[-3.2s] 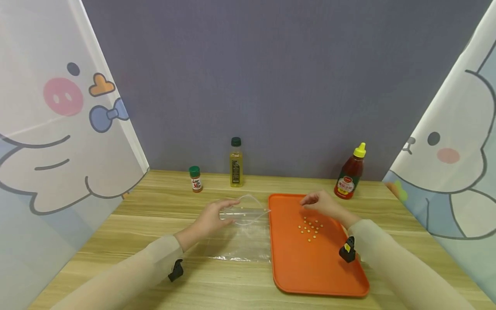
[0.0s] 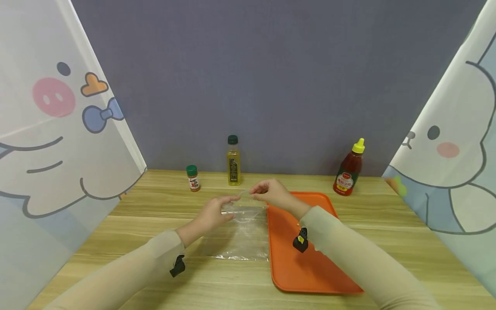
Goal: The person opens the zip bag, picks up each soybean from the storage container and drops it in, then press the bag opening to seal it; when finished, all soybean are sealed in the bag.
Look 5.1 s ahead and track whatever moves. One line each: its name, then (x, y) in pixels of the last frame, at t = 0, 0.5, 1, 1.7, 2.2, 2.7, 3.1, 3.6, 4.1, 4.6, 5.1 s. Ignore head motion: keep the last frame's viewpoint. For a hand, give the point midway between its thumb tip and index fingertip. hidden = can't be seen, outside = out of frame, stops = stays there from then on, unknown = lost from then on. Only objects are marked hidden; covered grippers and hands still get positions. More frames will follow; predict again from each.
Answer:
small yellow soybean: (315, 220) (315, 220) (315, 220) (315, 220) (315, 221) (315, 219) (312, 205) (305, 197) (290, 187) (270, 179) (251, 190)
right hand: (250, 198) (261, 195) (294, 205) (316, 222) (317, 225) (316, 222) (314, 209) (307, 200) (291, 189) (270, 182) (250, 193)

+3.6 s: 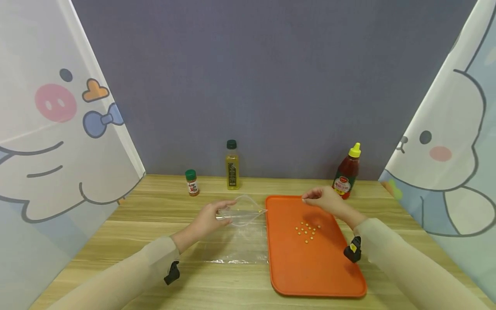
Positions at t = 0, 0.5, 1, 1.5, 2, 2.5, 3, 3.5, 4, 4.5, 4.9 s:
small yellow soybean: (304, 200) (289, 190) (269, 182) (250, 193) (246, 199) hidden hidden hidden hidden hidden hidden
small yellow soybean: (319, 226) (319, 226) (319, 226) (319, 226) (319, 226) (319, 226) (319, 226) (319, 226) (319, 227) (319, 225) (314, 209)
right hand: (305, 202) (290, 192) (269, 185) (249, 196) (245, 203) (271, 200) (300, 209) (318, 225) (322, 234) (322, 229) (316, 213)

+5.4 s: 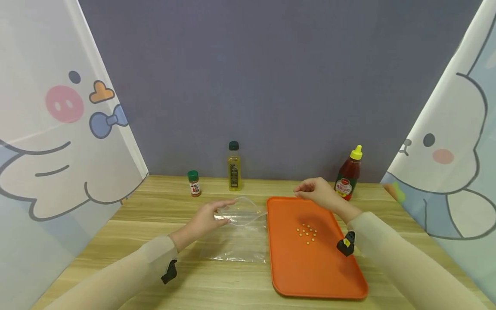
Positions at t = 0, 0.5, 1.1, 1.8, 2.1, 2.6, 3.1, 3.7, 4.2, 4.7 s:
small yellow soybean: (295, 194) (267, 191) (244, 202) hidden hidden hidden hidden hidden hidden hidden
small yellow soybean: (303, 225) (303, 225) (303, 225) (303, 225) (303, 225) (303, 225) (303, 225) (299, 214) (284, 203) (259, 200)
right hand: (297, 196) (266, 194) (242, 205) (265, 203) (284, 210) (302, 227) (304, 230) (300, 219) (283, 207) (257, 203)

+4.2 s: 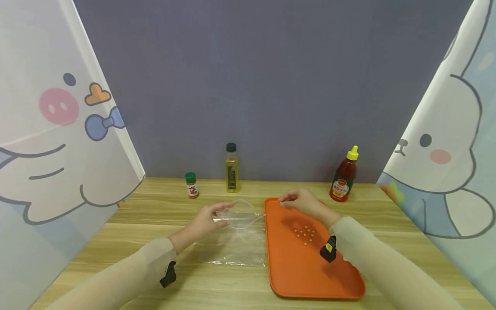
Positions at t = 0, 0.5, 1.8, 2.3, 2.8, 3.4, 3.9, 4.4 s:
small yellow soybean: (281, 203) (256, 201) hidden hidden hidden hidden hidden hidden
right hand: (280, 207) (255, 204) (276, 210) (295, 221) (307, 232) stops

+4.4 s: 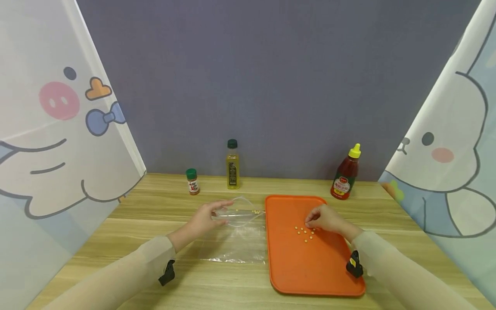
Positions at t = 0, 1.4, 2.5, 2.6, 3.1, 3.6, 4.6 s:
small yellow soybean: (307, 225) (263, 192) hidden hidden hidden hidden hidden
right hand: (308, 229) (262, 196) (267, 202) (273, 203) (301, 216) (313, 229) (312, 229)

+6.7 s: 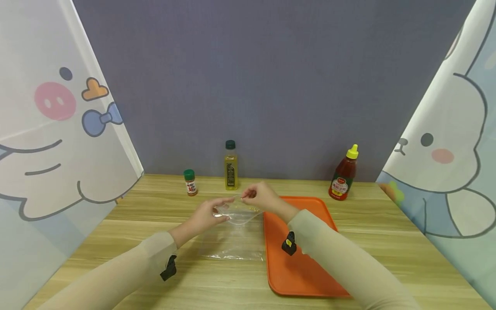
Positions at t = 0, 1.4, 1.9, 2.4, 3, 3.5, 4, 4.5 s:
small yellow soybean: (313, 231) (313, 231) (313, 231) (314, 231) (313, 232) (314, 232) (304, 214) (277, 200)
right hand: (240, 204) (301, 218) (314, 234) (316, 237) (315, 237) (316, 236) (305, 218) (276, 204)

